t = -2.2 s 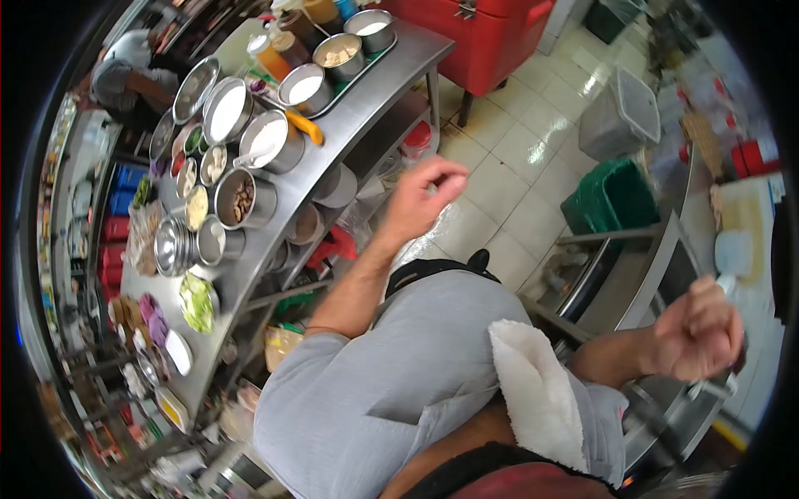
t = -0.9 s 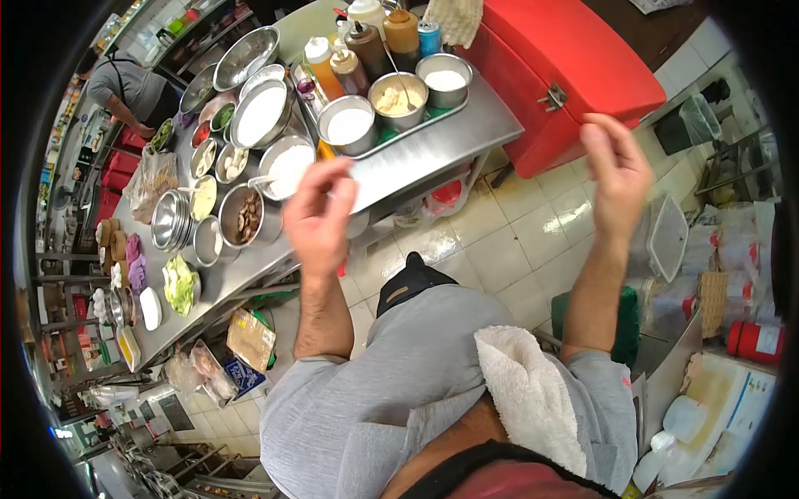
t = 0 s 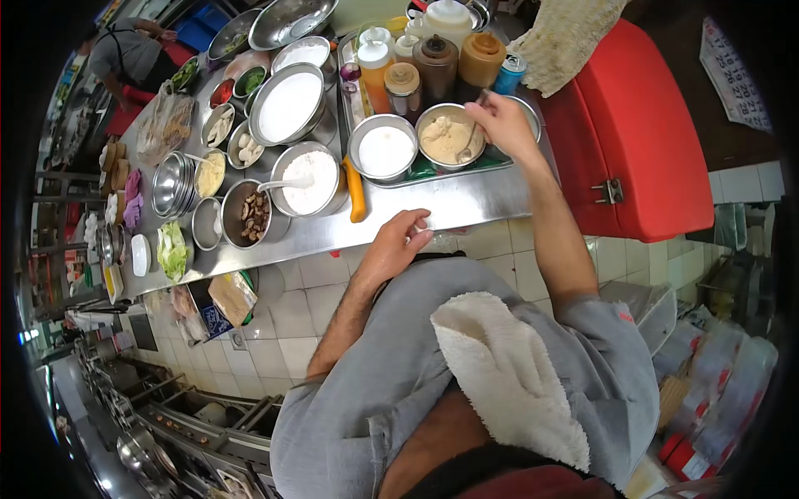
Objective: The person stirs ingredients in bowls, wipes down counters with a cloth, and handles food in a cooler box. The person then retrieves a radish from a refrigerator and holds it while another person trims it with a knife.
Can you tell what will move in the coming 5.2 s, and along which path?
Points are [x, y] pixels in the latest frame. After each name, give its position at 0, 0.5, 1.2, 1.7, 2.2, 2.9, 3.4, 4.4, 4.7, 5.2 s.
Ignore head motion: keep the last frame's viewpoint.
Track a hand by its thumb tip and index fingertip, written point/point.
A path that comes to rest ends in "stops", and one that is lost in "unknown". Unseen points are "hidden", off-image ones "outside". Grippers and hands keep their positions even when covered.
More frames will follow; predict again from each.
small metal spoon: [472, 135] [446, 122] [437, 150] [447, 154] [450, 146] [442, 165] [411, 219] hidden hidden hidden
white towel: [506, 374] [506, 374] [506, 374] [506, 374] [506, 374] [506, 374] [506, 374] outside [247, 481] [162, 369]
left hand: [430, 236]/[428, 215] [452, 202]/[444, 169] [447, 204]/[439, 168] [446, 194]/[441, 168] [445, 192]/[441, 166] [441, 196]/[431, 167] [385, 291]/[376, 280] [330, 384]/[330, 382] [313, 387]/[314, 386] [274, 373]/[278, 373]
right hand: [467, 109]/[477, 115] [456, 128]/[460, 128] [468, 133]/[469, 134] [483, 144]/[488, 142] [489, 162]/[483, 157] [474, 165]/[475, 166] [529, 335]/[502, 331] [207, 498]/[203, 496] [160, 461]/[159, 462] [121, 420]/[121, 420]

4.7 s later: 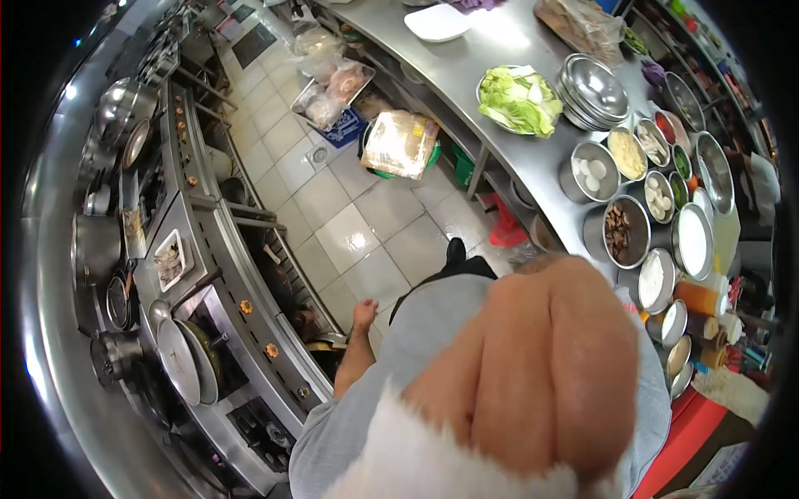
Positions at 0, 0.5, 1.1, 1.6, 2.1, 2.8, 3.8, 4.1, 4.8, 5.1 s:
white towel: [418, 462] [429, 124] [226, 187] [211, 377] outside outside outside hidden hidden hidden
left hand: [377, 302]/[373, 300] [368, 254]/[366, 253] [315, 197]/[314, 194] [384, 223]/[385, 215] [436, 275]/[436, 266] [552, 320]/[558, 318] [575, 434]/[577, 424] [582, 438]/[583, 429] [595, 465]/[593, 461] [613, 456]/[610, 453]
right hand: [536, 477]/[498, 471] [405, 154]/[349, 126] [206, 181]/[209, 141] [318, 484]/[309, 459] outside outside outside outside unknown

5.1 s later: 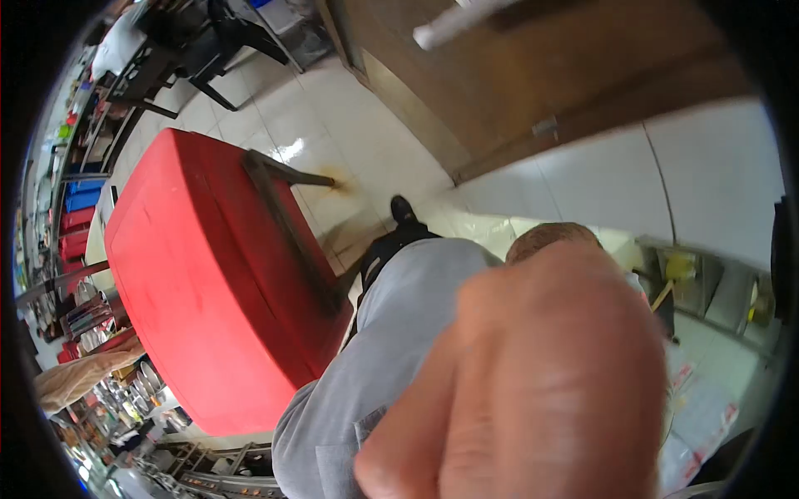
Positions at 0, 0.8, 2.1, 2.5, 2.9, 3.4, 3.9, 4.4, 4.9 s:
left hand: [371, 289]/[370, 289] [329, 203]/[332, 207] [171, 166]/[174, 170] [76, 254]/[83, 261] [88, 297]/[96, 303] [73, 293]/[76, 296] [67, 317]/[70, 321] [86, 323]/[88, 323] [80, 326]/[81, 327]

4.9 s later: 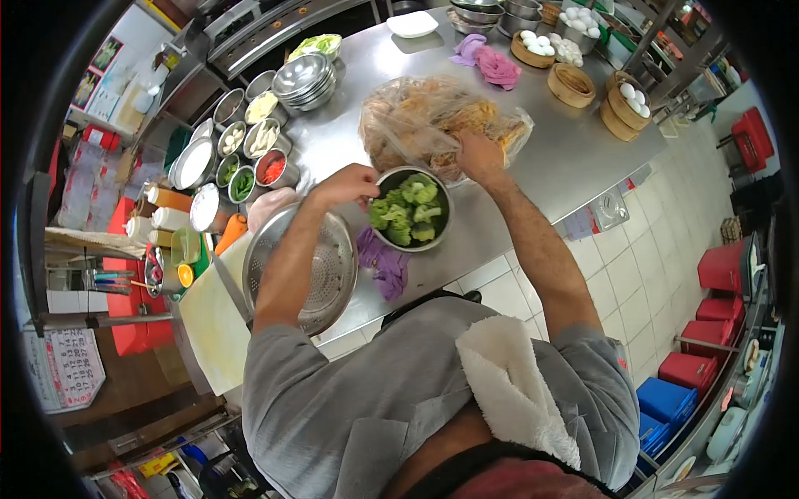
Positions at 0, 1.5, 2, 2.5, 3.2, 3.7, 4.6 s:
steel bowl of broccoli: [408, 208] [325, 128] stops
large clear bag of fried food: [439, 125] [446, 147] [451, 145] [401, 168] stops
pink cloth: [497, 67] [497, 67] [497, 67] [486, 78] [558, 146] [551, 169] [276, 433]
purple cloth: [385, 263] [385, 263] [385, 263] [385, 263] [387, 248] [501, 213] [304, 426]
left hand: [377, 193]/[373, 194] [519, 165]/[488, 110] [404, 122]/[413, 125] [342, 143]/[324, 146] [396, 253]/[370, 253] [504, 226]/[489, 213] [270, 460]/[268, 454]
right hand: [462, 149]/[463, 142] [425, 96]/[422, 92] [485, 63]/[487, 44] [466, 76]/[462, 64] [559, 126]/[552, 118] [557, 157]/[539, 136] [247, 442]/[244, 441]

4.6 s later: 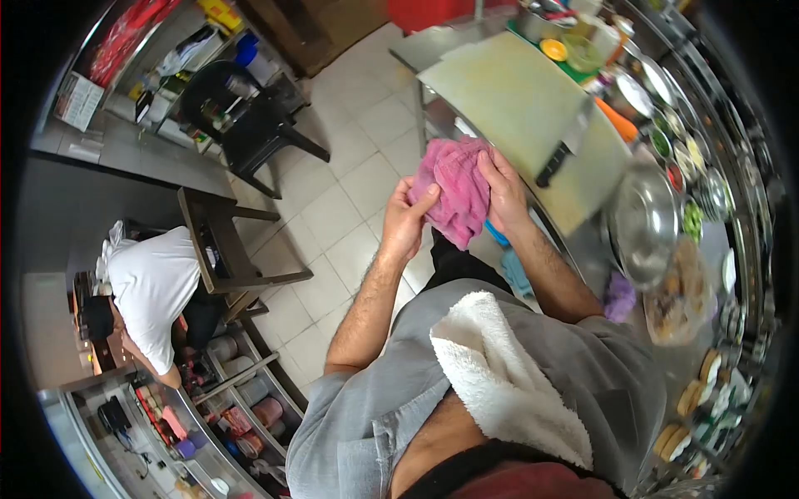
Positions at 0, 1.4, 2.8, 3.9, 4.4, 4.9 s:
pink cloth: [454, 187] [305, 13] outside outside outside outside
left hand: [434, 187]/[428, 178] outside outside outside outside outside
right hand: [480, 155]/[464, 144] outside outside outside outside outside

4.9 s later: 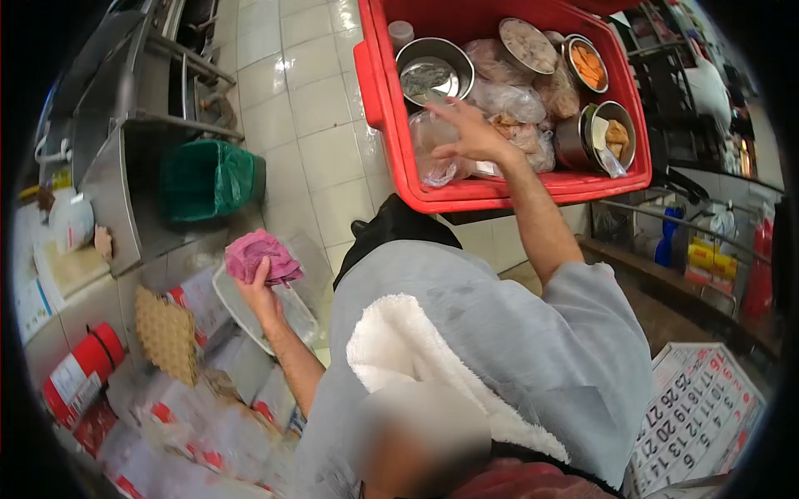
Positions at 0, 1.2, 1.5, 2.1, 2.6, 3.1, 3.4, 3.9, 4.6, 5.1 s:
pink cloth: [261, 257] [272, 73] [275, 50] [295, 44] [284, 53] [293, 47] [295, 46] [300, 53] [287, 60] [276, 57]
steel bowl of pale raw meat: [528, 45] [535, 124] [538, 138] [552, 100] [552, 100] [552, 100] [552, 100] [552, 100] [550, 107] [548, 121]
plastic bag of raw meat: [492, 59] [492, 59] [492, 59] [500, 58] [505, 55] outside [534, 18] [490, 46] stops
left hand: [266, 259]/[243, 248] [272, 71]/[269, 59] [276, 47]/[274, 37] [297, 43]/[295, 32] [288, 52]/[282, 42] [297, 45]/[292, 35] [299, 44]/[295, 34] [303, 52]/[299, 39] [290, 56]/[286, 46] [279, 56]/[273, 44]
right hand: [439, 150]/[432, 101] [517, 142]/[522, 149] [517, 157]/[522, 167] [494, 50]/[523, 59] [539, 42]/[535, 46] outside outside/[575, 1] [516, 27]/[526, 30] [562, 129]/[565, 133] [532, 138]/[535, 148]

